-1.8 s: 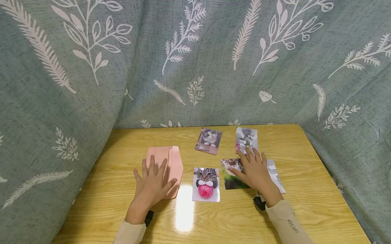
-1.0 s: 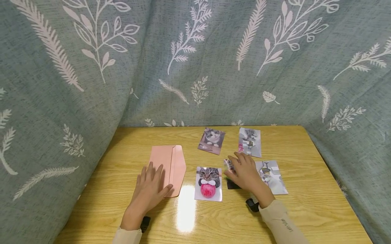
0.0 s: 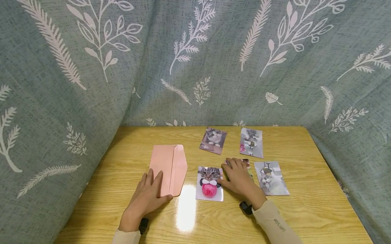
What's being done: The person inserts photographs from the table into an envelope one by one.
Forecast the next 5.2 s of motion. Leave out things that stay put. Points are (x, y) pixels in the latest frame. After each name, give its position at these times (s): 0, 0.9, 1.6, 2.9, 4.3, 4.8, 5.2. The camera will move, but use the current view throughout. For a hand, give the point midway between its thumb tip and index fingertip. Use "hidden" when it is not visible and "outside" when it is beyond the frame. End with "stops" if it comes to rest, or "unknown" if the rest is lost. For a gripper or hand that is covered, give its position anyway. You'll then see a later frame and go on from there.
photo of tabby cat with pink flower: (210, 184) (210, 185) (209, 183) (193, 169) (179, 169) (177, 170) (177, 170)
right hand: (214, 173) (216, 172) (214, 167) (199, 154) (182, 154) (177, 155) (176, 156)

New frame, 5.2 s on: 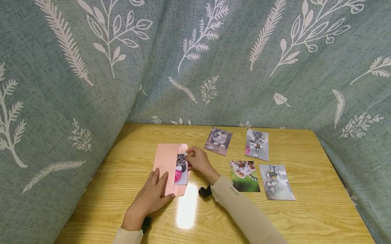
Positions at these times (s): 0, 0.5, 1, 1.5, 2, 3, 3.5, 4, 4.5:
right hand: (180, 155) (183, 159) (181, 162) (178, 162) (176, 162) (176, 162) (192, 159) (218, 156) (240, 157)

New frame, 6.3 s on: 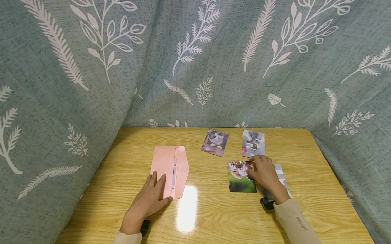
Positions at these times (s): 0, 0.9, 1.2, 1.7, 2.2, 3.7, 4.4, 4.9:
photo of tiger on green background: (241, 177) (238, 175) (233, 174) (224, 171) (212, 165) (187, 165) stops
right hand: (243, 164) (242, 161) (238, 159) (230, 156) (218, 151) (193, 152) (192, 153) (190, 154)

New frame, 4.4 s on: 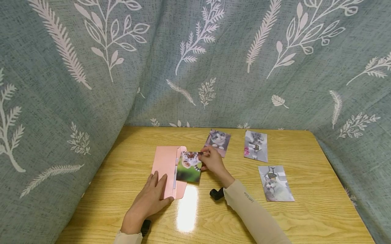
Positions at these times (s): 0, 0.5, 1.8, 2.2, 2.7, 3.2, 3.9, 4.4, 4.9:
photo of tiger on green background: (189, 167) (188, 168) (181, 170) (181, 170) (181, 170) (181, 171) (180, 171) stops
right hand: (194, 153) (192, 154) (179, 156) (178, 156) (182, 159) (182, 166) (179, 166) (176, 165) (174, 165)

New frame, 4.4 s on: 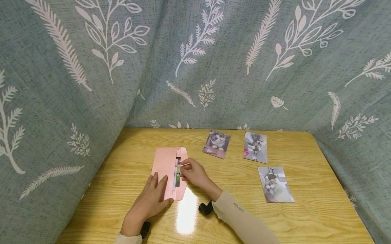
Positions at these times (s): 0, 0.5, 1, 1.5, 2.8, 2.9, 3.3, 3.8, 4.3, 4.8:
right hand: (176, 166) (174, 167) (173, 167) (172, 168) (200, 151) (204, 148) (218, 140) (222, 137) stops

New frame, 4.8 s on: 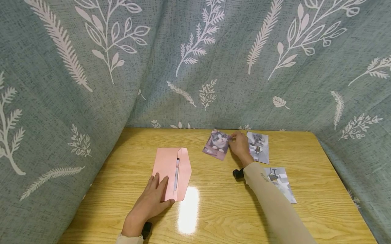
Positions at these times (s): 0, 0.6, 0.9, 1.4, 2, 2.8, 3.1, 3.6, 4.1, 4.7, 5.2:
purplish photo of grey and white cat: (217, 145) (218, 144) (218, 146) (215, 151) (207, 154) (197, 158) (194, 160) (190, 165) (187, 169) (185, 171) (183, 172)
right hand: (225, 138) (226, 136) (226, 137) (223, 140) (215, 143) (204, 146) (200, 148) (195, 152) (191, 155) (186, 156) (185, 156)

